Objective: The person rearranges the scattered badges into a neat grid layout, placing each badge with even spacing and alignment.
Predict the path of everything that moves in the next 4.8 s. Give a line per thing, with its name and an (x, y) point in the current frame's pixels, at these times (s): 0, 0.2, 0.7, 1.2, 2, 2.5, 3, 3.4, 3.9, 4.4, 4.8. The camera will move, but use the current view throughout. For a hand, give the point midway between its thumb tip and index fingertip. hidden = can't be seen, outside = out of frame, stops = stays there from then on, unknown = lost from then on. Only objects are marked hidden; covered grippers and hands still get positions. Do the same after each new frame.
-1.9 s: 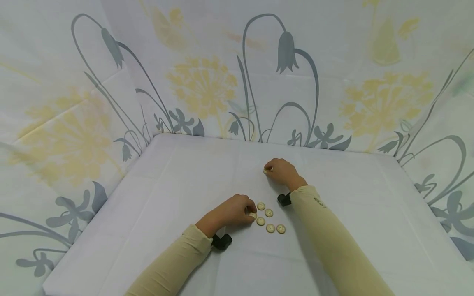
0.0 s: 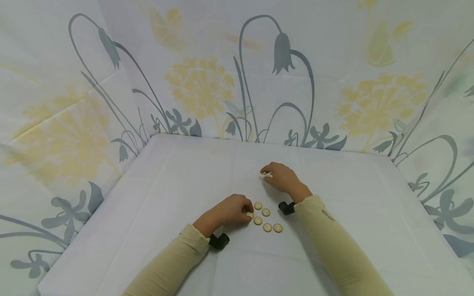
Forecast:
round cream badge: (258, 206) (258, 206) (258, 206) (258, 206) (258, 206) (258, 206) (257, 206) (258, 203) (257, 199) (257, 194) (258, 191)
right hand: (264, 175) (264, 177) (264, 182) (263, 191) (259, 202) (258, 206) (258, 205) (258, 203) (258, 199) (258, 195) (259, 191)

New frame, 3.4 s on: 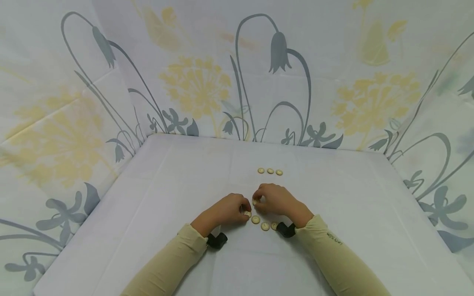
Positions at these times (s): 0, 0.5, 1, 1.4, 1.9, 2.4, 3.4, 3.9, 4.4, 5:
round cream badge: (256, 202) (255, 198) (255, 194) (256, 191) (256, 186) (258, 181) (259, 177) stops
right hand: (256, 202) (255, 199) (256, 194) (257, 190) (257, 185) (259, 180) (259, 177) stops

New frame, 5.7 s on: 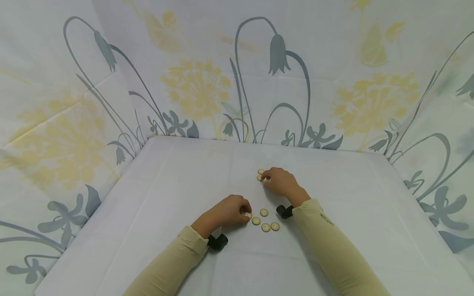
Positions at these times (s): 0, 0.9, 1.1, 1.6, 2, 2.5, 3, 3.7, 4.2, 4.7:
right hand: (265, 182) (266, 189) (266, 191) (266, 194) (264, 199) (265, 204) (264, 206) (264, 213) stops

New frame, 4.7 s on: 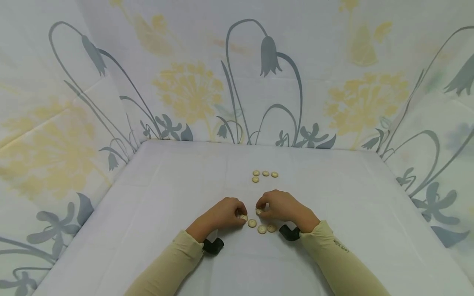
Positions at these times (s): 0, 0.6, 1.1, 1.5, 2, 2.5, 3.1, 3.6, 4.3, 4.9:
round cream badge: (258, 211) (261, 204) (264, 196) (265, 192) (265, 185) (264, 182) stops
right hand: (260, 212) (263, 204) (265, 196) (266, 192) (266, 185) (265, 180) (264, 179) (265, 179) (266, 180) (269, 183)

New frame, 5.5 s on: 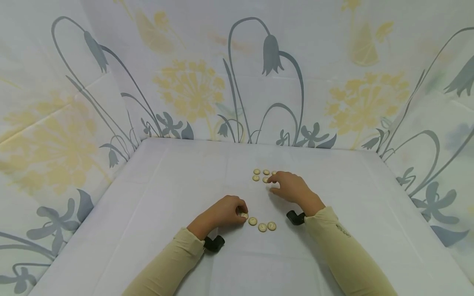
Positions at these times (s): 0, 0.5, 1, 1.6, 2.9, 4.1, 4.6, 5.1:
round cream badge: (272, 226) (272, 226) (272, 226) (272, 226) (272, 226) (270, 225) (270, 220) (270, 214)
right hand: (270, 186) (270, 192) (270, 199) (271, 206) (271, 223) (273, 224) (272, 220) (272, 214)

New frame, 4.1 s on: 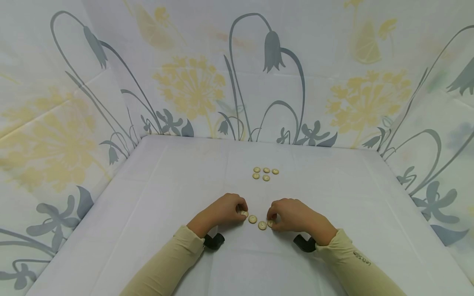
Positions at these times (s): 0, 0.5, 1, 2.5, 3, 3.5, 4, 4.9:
round cream badge: (270, 223) (270, 218) (270, 212) (276, 191) (276, 184) (276, 180) stops
right hand: (273, 223) (272, 218) (272, 213) (277, 191) (276, 185) (276, 180) stops

